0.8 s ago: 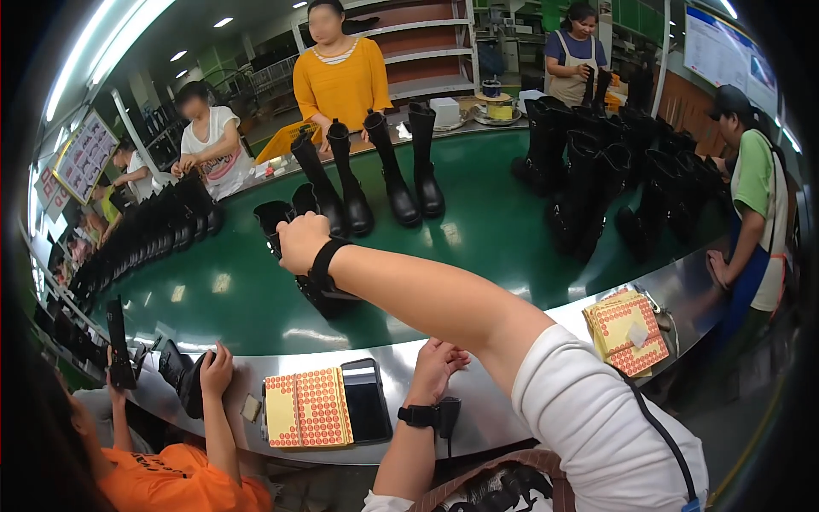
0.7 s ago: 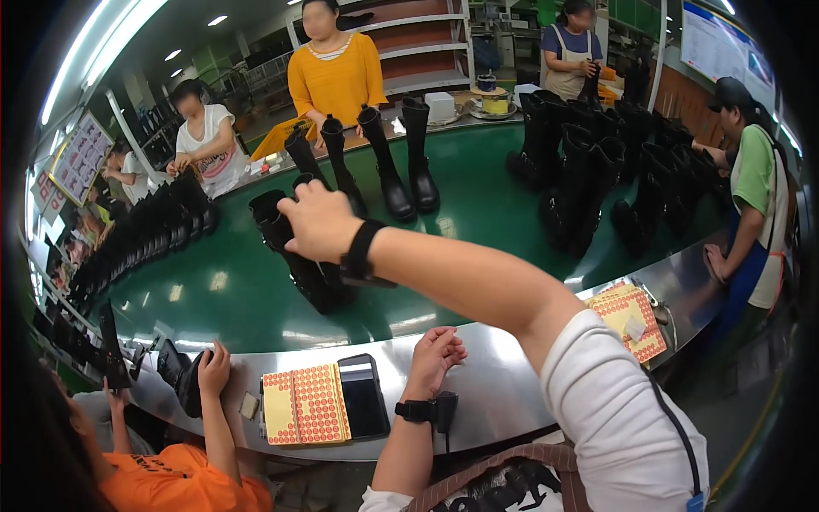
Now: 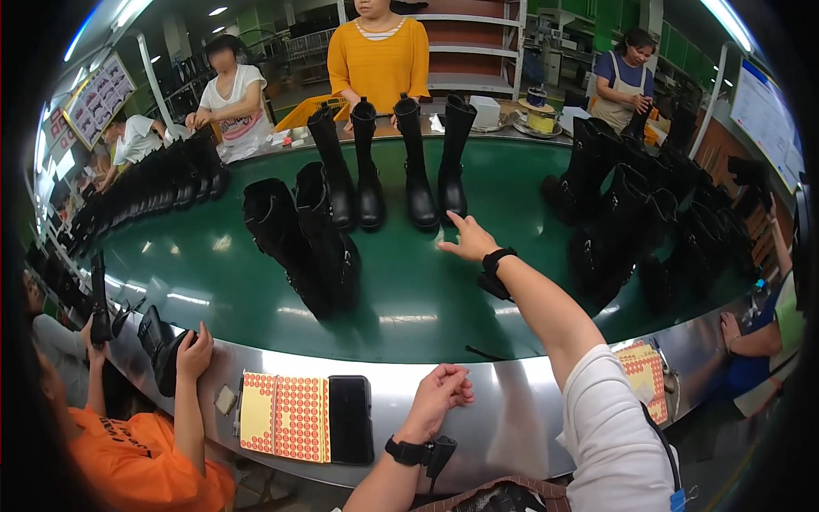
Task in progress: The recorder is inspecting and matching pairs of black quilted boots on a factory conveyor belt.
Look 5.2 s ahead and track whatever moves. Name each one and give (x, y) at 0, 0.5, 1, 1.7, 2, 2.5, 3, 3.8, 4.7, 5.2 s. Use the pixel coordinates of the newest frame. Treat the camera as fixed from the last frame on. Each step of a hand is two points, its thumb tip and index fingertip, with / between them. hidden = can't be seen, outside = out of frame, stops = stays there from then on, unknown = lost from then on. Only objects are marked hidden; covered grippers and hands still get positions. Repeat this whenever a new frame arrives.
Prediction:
black quilted boot: (605, 228) (605, 228) (605, 228) (597, 231) (610, 237) (569, 336) (491, 319) (468, 389) (463, 378) (443, 384)
black quilted boot: (632, 246) (632, 246) (632, 246) (628, 247) (640, 255) (672, 385) (613, 346) (653, 363) (653, 363) (659, 382)
left hand: (461, 372)/(465, 373) (464, 380)/(468, 382) (459, 373)/(462, 373) (455, 361)/(457, 362) (454, 361)/(456, 361) (575, 407)/(550, 328) (512, 392)/(510, 365) (516, 508)/(532, 487) (510, 423)/(533, 400) (627, 335)/(619, 327)
right hand: (442, 245)/(452, 211) (419, 227)/(433, 210) (482, 274)/(494, 272) (611, 212)/(630, 196) (643, 203)/(660, 205) (615, 445)/(680, 383) (565, 410)/(579, 374) (518, 390)/(522, 360) (616, 438)/(630, 427) (679, 450)/(675, 445)

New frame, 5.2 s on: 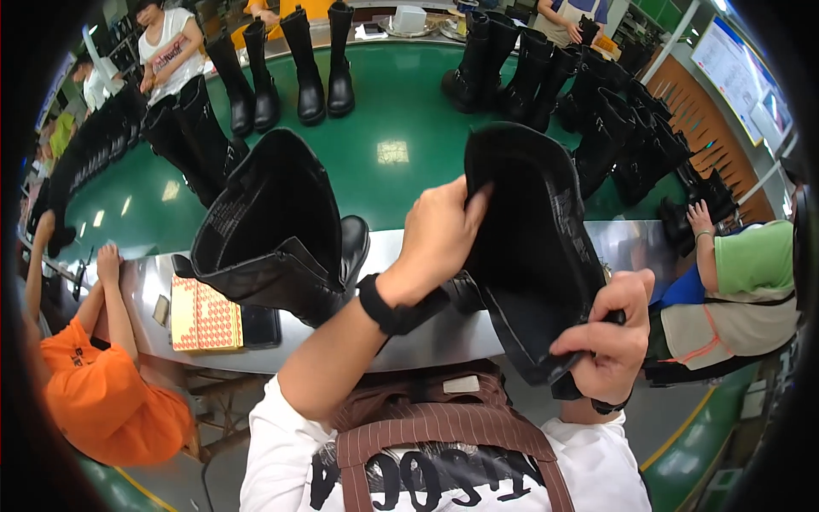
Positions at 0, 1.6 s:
black quilted boot: (531, 250) (529, 214)
left hand: (488, 194)/(483, 188) (353, 304)/(335, 286)
right hand: (576, 350)/(561, 338) (358, 309)/(355, 292)

